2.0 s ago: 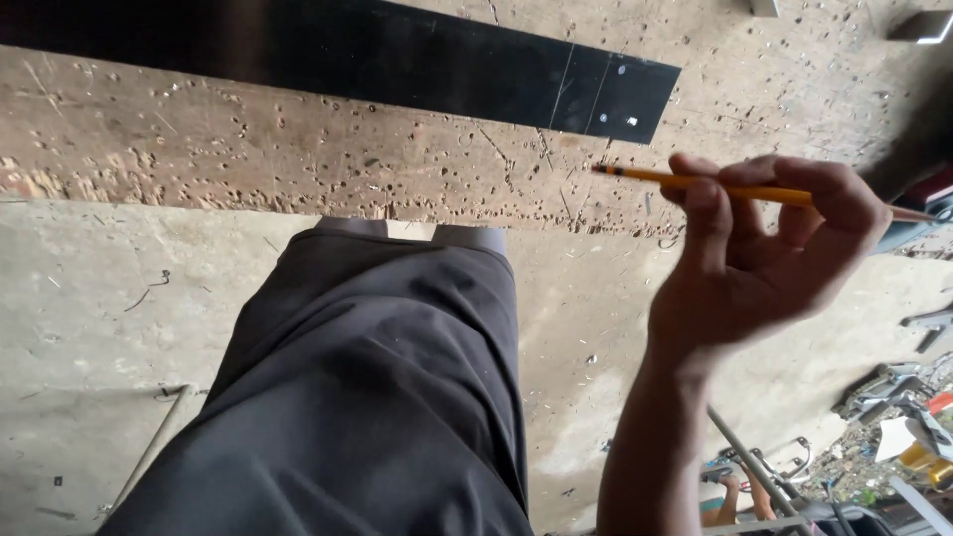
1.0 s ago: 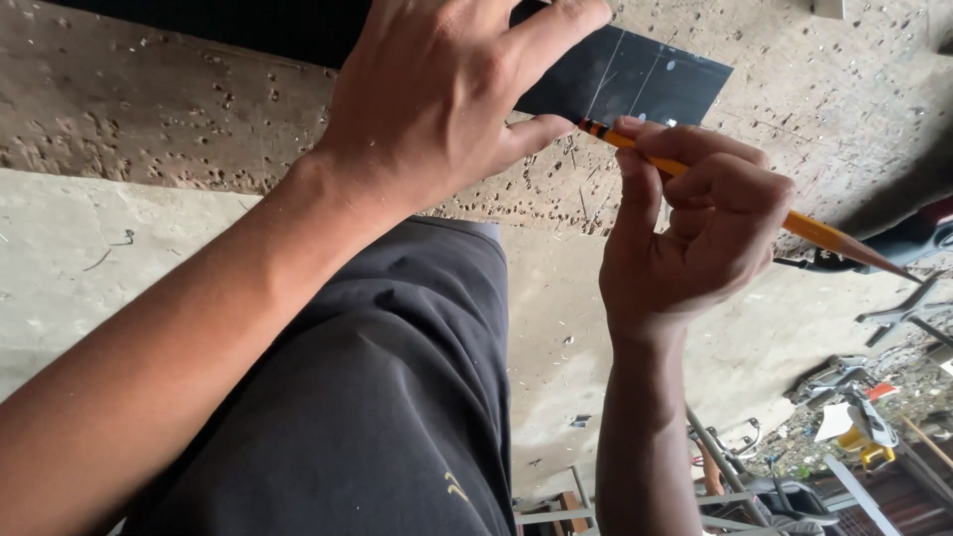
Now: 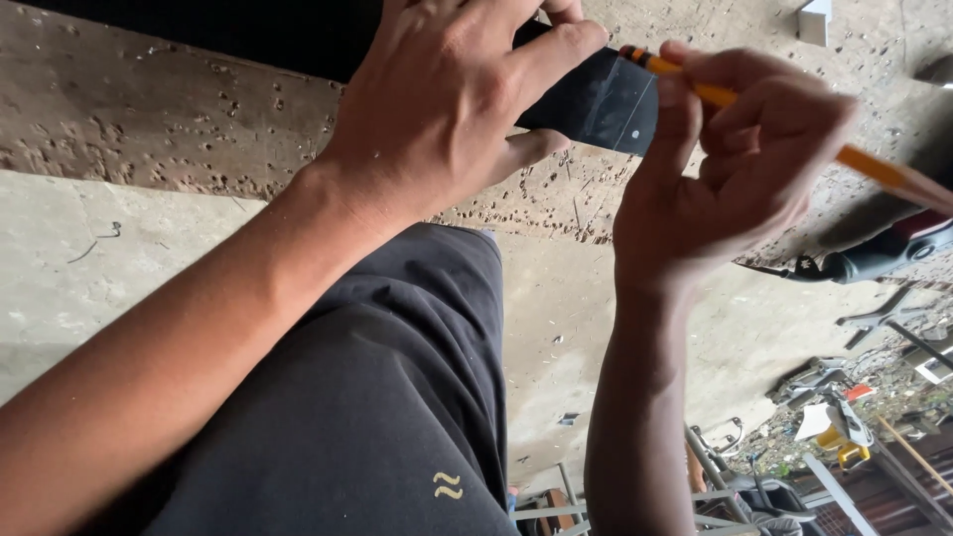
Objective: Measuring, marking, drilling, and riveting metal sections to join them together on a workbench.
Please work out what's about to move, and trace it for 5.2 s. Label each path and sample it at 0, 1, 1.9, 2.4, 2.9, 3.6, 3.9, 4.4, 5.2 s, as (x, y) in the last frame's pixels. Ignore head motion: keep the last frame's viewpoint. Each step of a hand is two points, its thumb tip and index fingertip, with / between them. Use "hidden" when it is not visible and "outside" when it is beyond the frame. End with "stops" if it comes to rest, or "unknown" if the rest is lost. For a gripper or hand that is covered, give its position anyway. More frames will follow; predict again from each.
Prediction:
yellow pencil: (789, 128) (741, 194) (729, 344) (730, 408) (600, 428) (747, 299) (730, 285) (733, 283) (737, 280)
steel try square: hidden hidden hidden hidden (324, 26) (695, 210) (684, 203) stops
left hand: (588, 182)/(580, 31) (561, 145)/(582, 25) (569, 153)/(573, 59) unknown
right hand: (689, 79)/(719, 128) (652, 128)/(670, 166) (685, 294)/(719, 333) (754, 391)/(707, 362) (552, 466)/(585, 267) (753, 253)/(734, 240) (721, 242)/(739, 222) (712, 239)/(745, 222) (714, 234)/(753, 218)

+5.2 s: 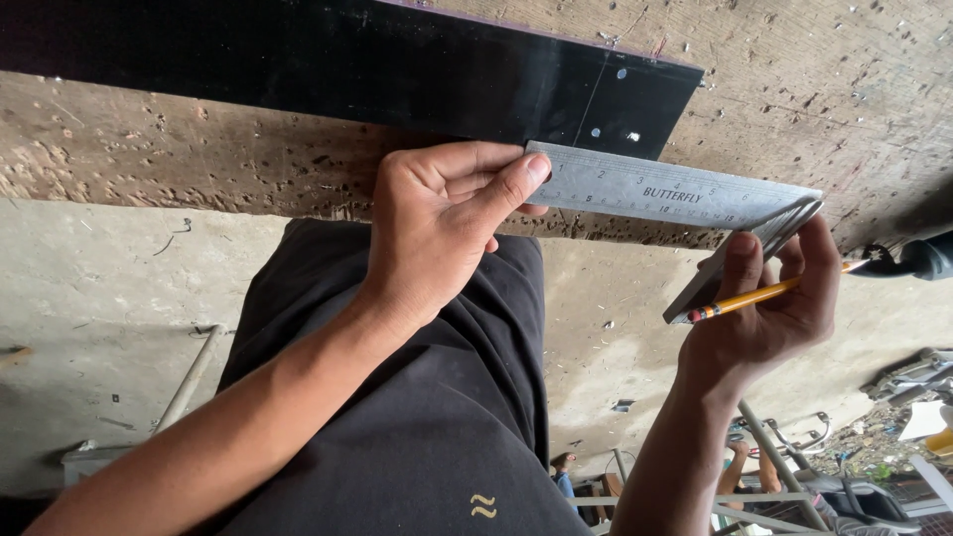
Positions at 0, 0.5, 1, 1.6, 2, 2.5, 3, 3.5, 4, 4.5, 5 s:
yellow pencil: (776, 290) (779, 288) (888, 333) (737, 193) (703, 144) (686, 130) (686, 125) (755, 123) (733, 418) (603, 310) (675, 368)
steel try square: (703, 199) (701, 198) (692, 198) (587, 181) (559, 180) (554, 181) (553, 180) (634, 191) (607, 307) (526, 168) (520, 177)
left hand: (539, 164)/(545, 159) (540, 163)/(547, 156) (541, 165)/(547, 155) (539, 150)/(549, 143) (535, 142)/(550, 140) (531, 139)/(551, 141) (528, 138)/(548, 138) (529, 142)/(546, 137) (515, 258)/(531, 246) (486, 298)/(627, 101) (506, 246)/(577, 122)
right hand: (747, 235)/(800, 216) (749, 234)/(802, 216) (900, 411)/(890, 274) (603, 104)/(600, 140) (539, 84)/(558, 144) (536, 82)/(552, 136) (532, 78)/(553, 141) (679, 44)/(635, 96) (679, 325)/(679, 320) (591, 221)/(618, 219) (694, 331)/(683, 259)

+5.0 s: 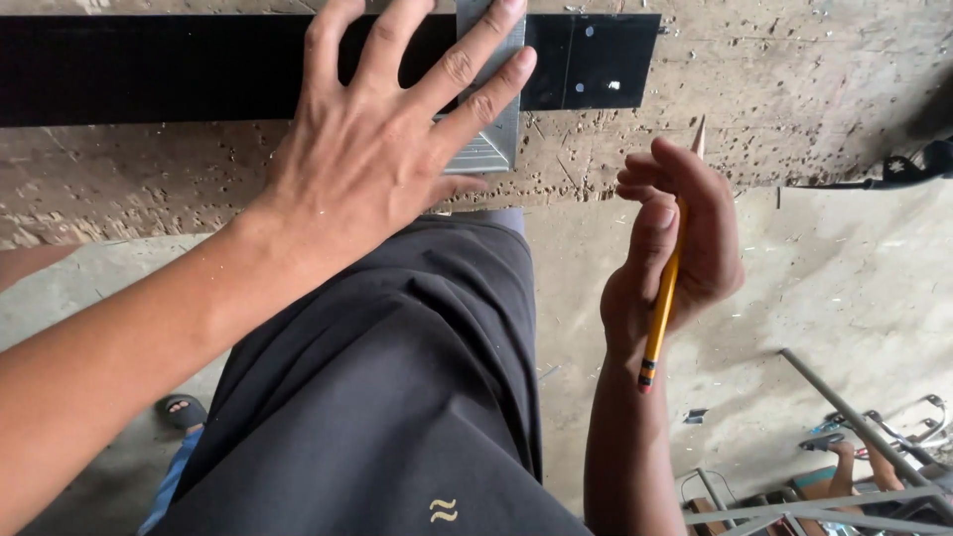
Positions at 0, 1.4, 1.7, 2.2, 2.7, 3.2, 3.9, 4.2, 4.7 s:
yellow pencil: (672, 256) (685, 161) (687, 161) (645, 117) (600, 144) (608, 257) (594, 163) (681, 328) (898, 409)
steel try square: (491, 119) (497, 130) (497, 130) (499, 122) (493, 130) (496, 132) (485, 116) (480, 63) outside
left hand: (496, 195)/(530, 49) (501, 171)/(529, 38) (498, 169)/(528, 40) (485, 160)/(513, 54) (506, 157)/(517, 48) (465, 182)/(505, 61) (515, 205)/(512, 50) (424, 157)/(495, 60) unknown
right hand: (675, 203)/(658, 151) (651, 70)/(621, 77) (649, 71)/(619, 77) (587, 49)/(585, 47) (561, 85)/(546, 65) (557, 181)/(533, 195) (549, 88)/(541, 83) (666, 264)/(638, 216) (823, 385)/(780, 262)

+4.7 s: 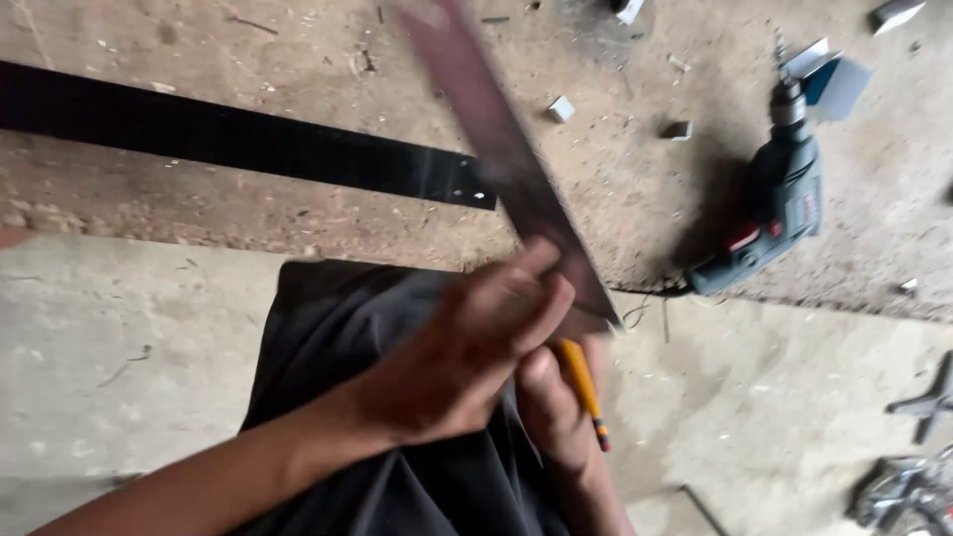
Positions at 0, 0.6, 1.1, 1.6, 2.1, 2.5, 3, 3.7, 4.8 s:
yellow pencil: (581, 380) (629, 294) (637, 274) (597, 273) (599, 270) (595, 274) (594, 271) (594, 268) (671, 239)
steel try square: (514, 179) (529, 242) (525, 220) (520, 220) (521, 221) (520, 226) (520, 226) (521, 225) (615, 177)
left hand: (537, 356)/(560, 299) (412, 211)/(410, 207) (411, 192)/(417, 186) (413, 191)/(421, 187) (413, 192)/(421, 187) (418, 200)/(424, 195) (417, 201)/(425, 197) (418, 199)/(423, 195) (418, 179)/(432, 145)
right hand: (539, 358)/(539, 306) (575, 264)/(572, 274) (629, 243)/(607, 232) (551, 248)/(597, 236) (553, 244)/(598, 233) (551, 248)/(597, 236) (549, 252)/(594, 241) (545, 250)/(593, 238) (619, 207)/(665, 195)

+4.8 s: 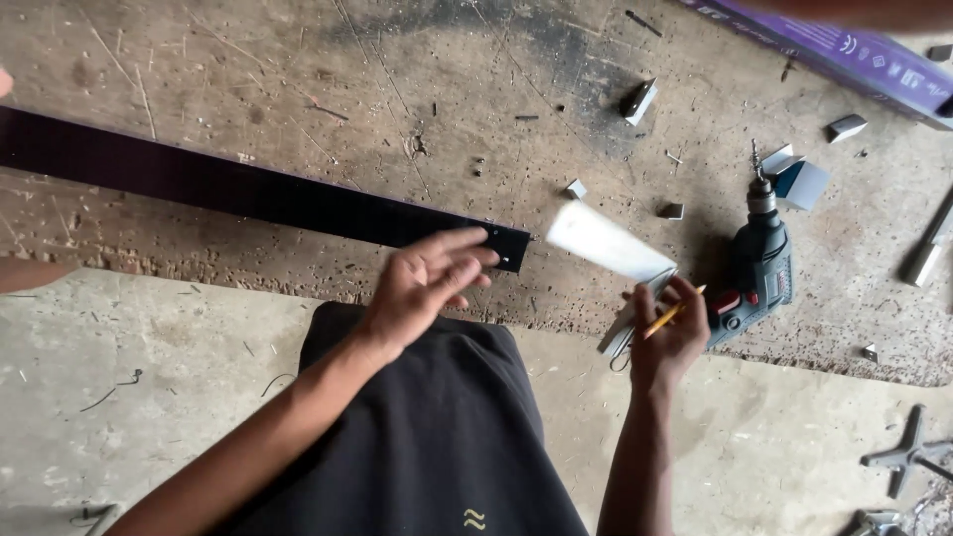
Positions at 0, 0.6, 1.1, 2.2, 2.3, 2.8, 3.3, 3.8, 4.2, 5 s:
yellow pencil: (673, 311) (696, 297) (674, 318) (606, 325) (605, 323) (624, 340) (627, 355) (646, 343) (632, 309) (636, 254)
steel try square: (625, 255) (621, 220) stops
left hand: (475, 261)/(483, 230) (339, 232)/(323, 197) (394, 263)/(381, 199) (422, 255)/(409, 203) (423, 257)/(410, 205) (425, 259)/(411, 209) (433, 261)/(416, 210) (425, 273)/(407, 229) (438, 276)/(423, 217) (435, 266)/(447, 212)
right hand: (629, 281)/(668, 273) (657, 277)/(702, 266) (644, 292)/(682, 280) (589, 302)/(599, 293) (589, 299)/(599, 291) (606, 314)/(623, 307) (608, 328)/(627, 320) (632, 312)/(655, 303) (611, 282)/(630, 265) (632, 270)/(629, 221)

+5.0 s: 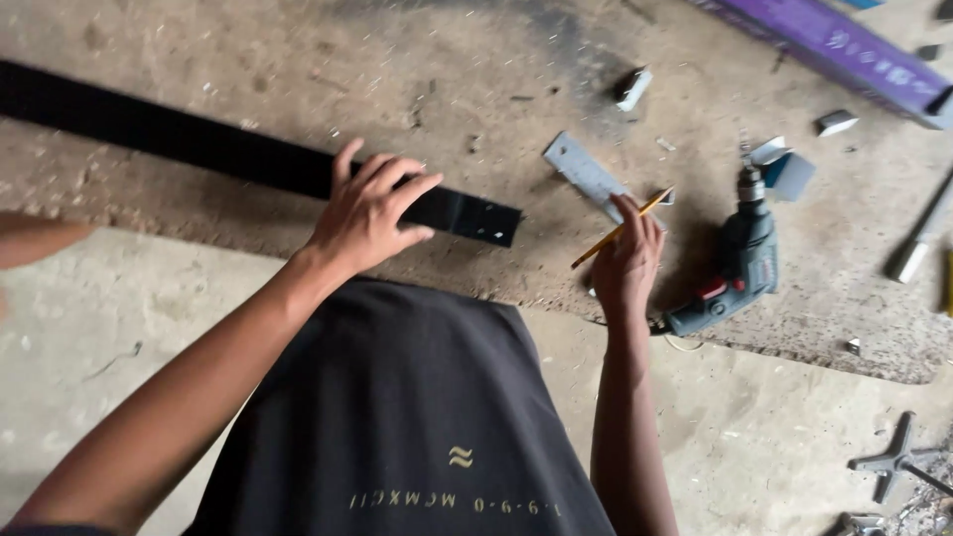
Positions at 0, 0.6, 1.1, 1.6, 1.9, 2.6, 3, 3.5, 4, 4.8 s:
yellow pencil: (619, 229) (596, 213) (594, 213) (600, 213) (593, 210) (599, 213) (595, 210) (577, 198) stops
grey and red electric drill: (749, 256) (749, 256) (749, 256) (749, 256) (749, 256) (749, 256) (749, 256) (749, 256) (735, 270) (744, 260)
left hand: (424, 234)/(437, 180) (424, 233)/(435, 182) (421, 233)/(432, 183) (423, 233)/(438, 183) (421, 230)/(431, 180) (422, 234)/(439, 186) (419, 230)/(434, 181) (443, 250)/(468, 192) (445, 249)/(473, 197) (483, 201)/(468, 184)
right hand: (615, 246)/(613, 197) (594, 241)/(600, 198) (589, 239)/(600, 196) (593, 238)/(603, 199) (587, 235)/(597, 195) (590, 237)/(603, 200) (587, 232)/(599, 195) (656, 268)/(698, 249) (719, 291)/(743, 294) (739, 297)/(739, 286)

